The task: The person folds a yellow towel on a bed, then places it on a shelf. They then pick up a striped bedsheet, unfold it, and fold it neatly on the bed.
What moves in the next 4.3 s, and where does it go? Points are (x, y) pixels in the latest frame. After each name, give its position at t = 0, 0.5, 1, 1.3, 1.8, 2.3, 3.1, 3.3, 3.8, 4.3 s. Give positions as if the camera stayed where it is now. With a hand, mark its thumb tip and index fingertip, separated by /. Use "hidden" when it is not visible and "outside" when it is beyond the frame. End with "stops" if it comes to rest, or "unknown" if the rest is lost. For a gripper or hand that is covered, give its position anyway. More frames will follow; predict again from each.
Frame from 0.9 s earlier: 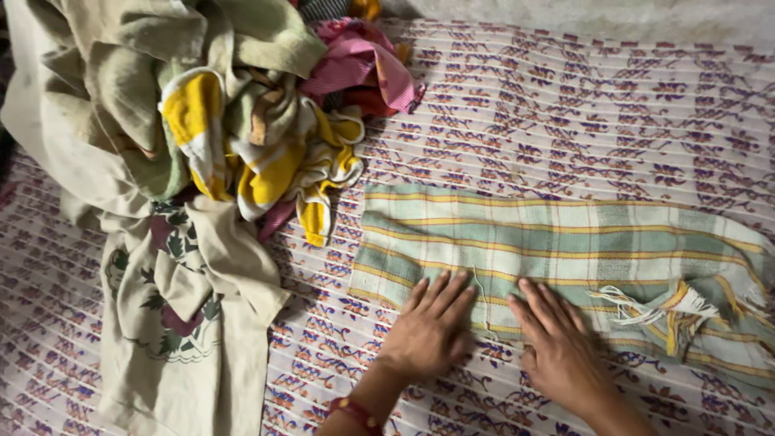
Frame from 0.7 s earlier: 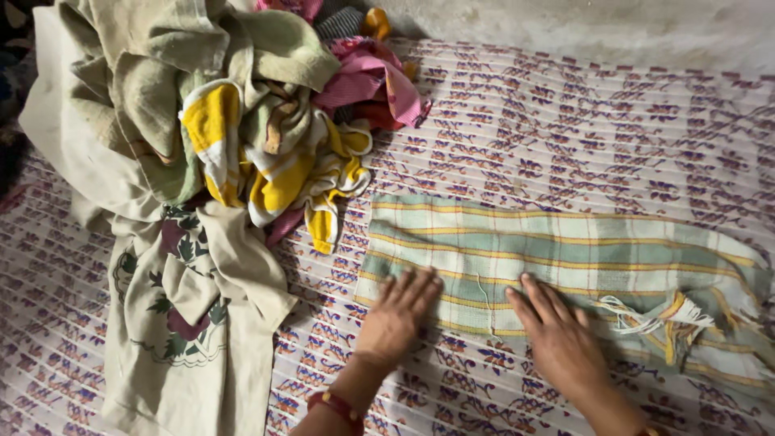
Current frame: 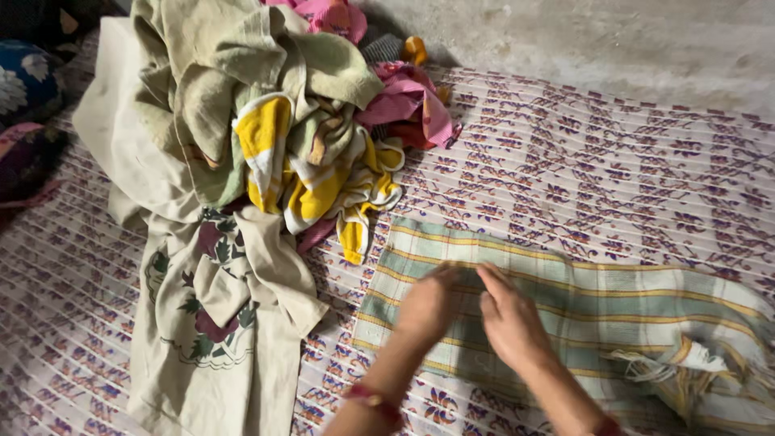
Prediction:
green and white plaid towel with yellow stripes: (563, 329) (563, 329) (563, 329) (563, 329) (563, 329) (563, 329) (563, 329) (534, 323) (513, 323) (510, 327)
left hand: (448, 296)/(459, 270) (443, 257)/(417, 229) (433, 252)/(416, 221) (435, 251)/(414, 223) (519, 271)/(507, 237) (432, 279)/(417, 248) (433, 277)/(420, 242) (446, 279)/(431, 248) (691, 389)/(691, 370) (755, 391)/(735, 391)
right hand: (484, 295)/(481, 266) (524, 278)/(552, 250) (433, 271)/(439, 246) (498, 271)/(523, 242) (522, 276)/(539, 245) (522, 280)/(540, 251) (538, 288)/(565, 260) (648, 332)/(667, 313) (722, 409)/(739, 375) (755, 434)/(771, 418)

